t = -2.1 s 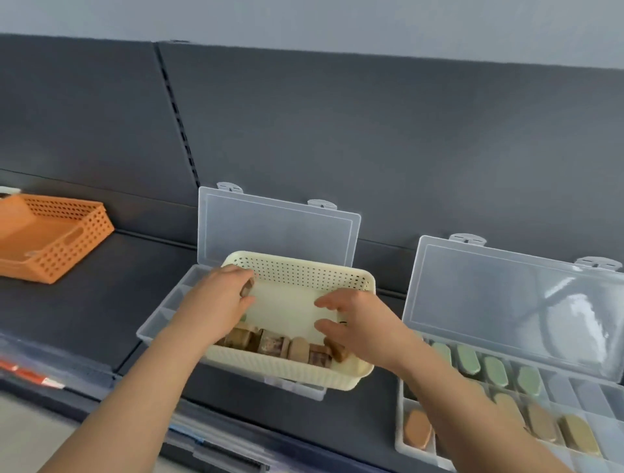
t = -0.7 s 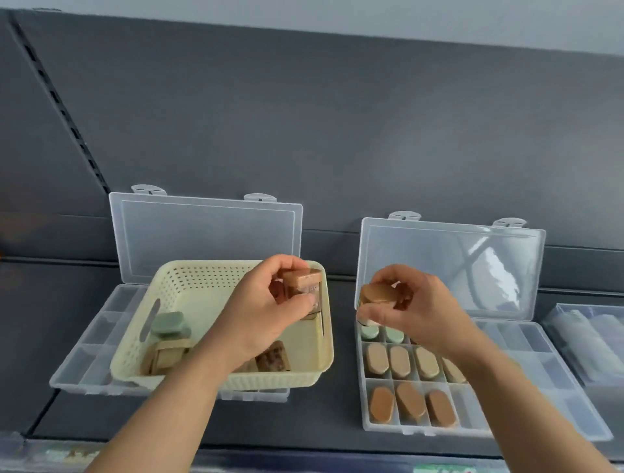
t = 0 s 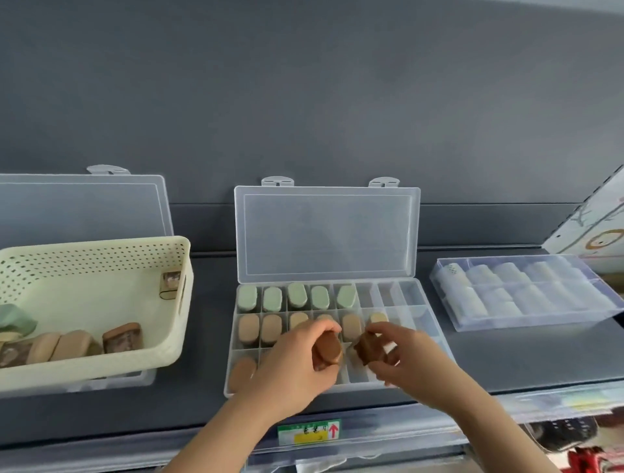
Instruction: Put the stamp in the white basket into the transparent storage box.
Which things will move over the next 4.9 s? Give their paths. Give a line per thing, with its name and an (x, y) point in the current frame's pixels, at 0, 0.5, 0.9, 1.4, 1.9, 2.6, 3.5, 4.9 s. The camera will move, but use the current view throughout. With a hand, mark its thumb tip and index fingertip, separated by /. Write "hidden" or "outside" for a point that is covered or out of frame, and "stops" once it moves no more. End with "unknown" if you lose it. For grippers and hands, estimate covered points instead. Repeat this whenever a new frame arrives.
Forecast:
brown oval stamp: (328, 349) (333, 365) (331, 360) stops
brown oval stamp: (369, 348) (361, 363) stops
tan oval stamp: (74, 346) (74, 346) (74, 346) (74, 346) (74, 346) (67, 322) (335, 315) hidden
brown oval stamp: (122, 338) (122, 338) (122, 338) (122, 338) (118, 318) (129, 289) (411, 320) hidden
left hand: (343, 365)/(349, 329) (344, 372)/(351, 331) (252, 325)/(259, 303) (62, 349)/(69, 307) (83, 314)/(87, 289) (93, 337)/(104, 306) (352, 334)/(350, 293) (307, 313)/(306, 282)
right hand: (371, 362)/(359, 332) (355, 370)/(352, 346) (290, 316)/(285, 295) (115, 336)/(114, 312) (123, 322)/(131, 306) (131, 294)/(134, 289) (413, 337)/(411, 303) (328, 336)/(327, 308)

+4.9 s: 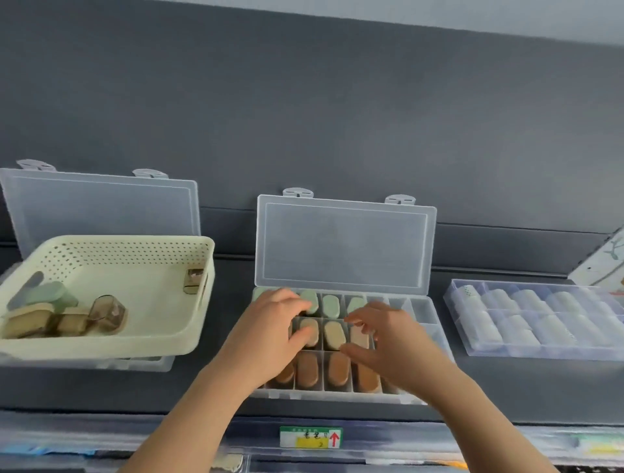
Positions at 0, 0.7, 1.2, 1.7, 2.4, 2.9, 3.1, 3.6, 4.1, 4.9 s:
green oval stamp: (49, 295) (49, 295) (49, 295) (49, 295) (52, 280) (78, 287) (70, 281) (191, 257) (353, 305) (383, 306)
beige oval stamp: (72, 321) (72, 321) (80, 298) (102, 294) (130, 289) (134, 285) (131, 284) (248, 263) (447, 326) (433, 342)
beige oval stamp: hidden hidden hidden (71, 281) (100, 269) stops
left hand: (318, 318)/(320, 289) outside (4, 305)/(16, 278) (3, 305)/(13, 278) (39, 281)/(51, 251) (69, 286)/(85, 267) (69, 281)/(86, 252) (193, 268)/(198, 233) (360, 317)/(363, 280) (387, 312)/(383, 284)
right hand: (336, 342)/(338, 316) (57, 331)/(49, 301) (55, 312)/(51, 285) (61, 297)/(63, 267) (132, 277)/(125, 255) (135, 298)/(139, 266) (132, 297)/(140, 269) (249, 278)/(256, 244) (443, 336)/(443, 305) (430, 328)/(426, 307)

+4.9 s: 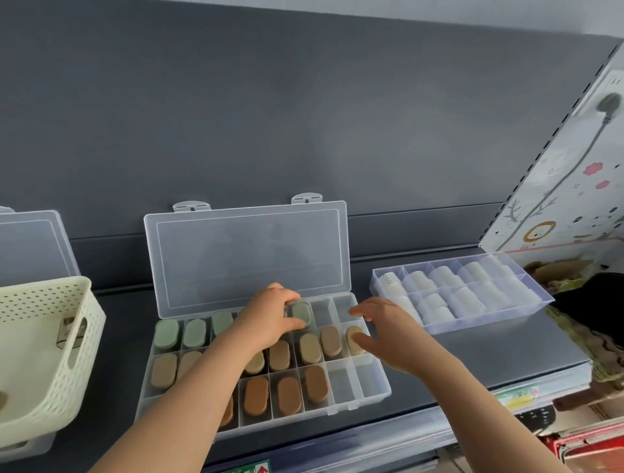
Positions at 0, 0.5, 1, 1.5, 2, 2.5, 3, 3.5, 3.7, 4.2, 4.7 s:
tan oval stamp: outside outside outside outside (146, 329) (303, 339) (321, 302) (322, 311) (323, 309) (320, 304) (320, 304)
tan oval stamp: outside outside outside outside (230, 323) (388, 342) (371, 313) (350, 300) (348, 307) (342, 302) (342, 302)
left hand: (306, 319)/(302, 289) (68, 327)/(76, 291) outside outside (163, 356)/(150, 308) (319, 360)/(315, 317) (335, 318)/(328, 285) (327, 314)/(324, 292) (325, 309)/(324, 283) (171, 308)/(175, 291) outside
right hand: (348, 328)/(344, 305) (138, 312)/(129, 287) outside outside (239, 302)/(227, 303) (392, 350)/(388, 325) (378, 322)/(376, 294) (348, 308)/(343, 281) (340, 316)/(337, 288) (200, 303)/(201, 277) (42, 325)/(52, 322)

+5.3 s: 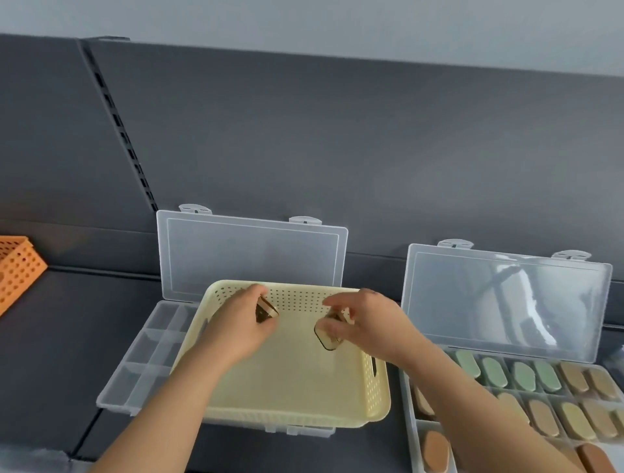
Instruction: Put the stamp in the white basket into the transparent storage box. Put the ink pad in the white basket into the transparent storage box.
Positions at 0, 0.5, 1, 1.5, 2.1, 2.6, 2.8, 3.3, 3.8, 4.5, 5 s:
beige oval stamp: (265, 308) (481, 337) outside outside (617, 448) (617, 448) (617, 448) (617, 448) (617, 448) hidden hidden
beige oval stamp: (331, 331) (514, 347) outside outside outside outside outside outside outside hidden hidden
transparent compartment storage box: (527, 410) (527, 410) (527, 410) (527, 410) (508, 407) (481, 375) (481, 375) (477, 366) (477, 366) (477, 366) hidden
cream perforated basket: (285, 353) (285, 353) (285, 353) (285, 353) (285, 353) (285, 353) (285, 353) (285, 353) (285, 365) (149, 353) outside
left hand: (274, 315)/(269, 292) (500, 350)/(495, 321) outside outside outside/(570, 389) (581, 465)/(537, 362) (563, 446)/(515, 346) (512, 401)/(474, 347) (237, 364)/(225, 333) (34, 400)/(3, 360) outside
right hand: (320, 324)/(320, 302) (536, 362)/(530, 333) outside outside outside outside/(620, 404) (623, 444)/(612, 386) (560, 415)/(545, 356) (362, 368)/(367, 345) (227, 340)/(245, 286) outside

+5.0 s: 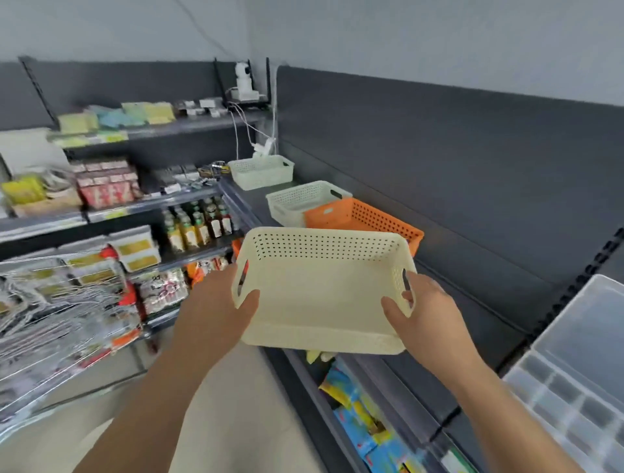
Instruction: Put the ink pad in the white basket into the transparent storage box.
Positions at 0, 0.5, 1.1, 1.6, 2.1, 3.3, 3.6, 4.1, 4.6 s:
cream perforated basket: (324, 290) (258, 198) (299, 172) (303, 187) (304, 191) (299, 202) (309, 203) stops
left hand: (256, 283)/(242, 264) (212, 190)/(213, 191) (264, 163)/(265, 158) (274, 181)/(273, 174) (277, 184)/(274, 172) (267, 187)/(261, 193) (245, 161)/(239, 168) (239, 164)/(234, 168) (234, 168)/(233, 163)
right hand: (385, 296)/(397, 277) (302, 204)/(314, 202) (333, 169)/(337, 163) (334, 183)/(336, 176) (334, 179)/(333, 173) (323, 180)/(325, 174) (288, 160)/(291, 156) (277, 158)/(281, 158) (287, 166)/(292, 169)

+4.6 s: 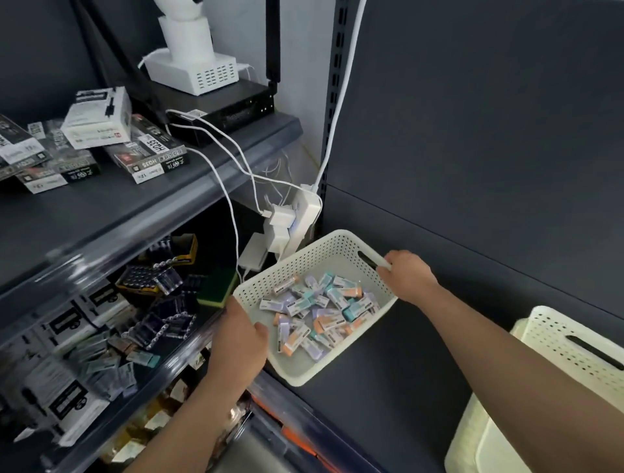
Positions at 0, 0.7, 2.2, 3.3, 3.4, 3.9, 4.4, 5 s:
white perforated basket of ink pads: (315, 305) (558, 402) hidden hidden hidden hidden hidden hidden
left hand: (258, 321)/(242, 300) (421, 276)/(444, 280) outside outside outside outside unknown
right hand: (380, 264)/(386, 265) outside unknown

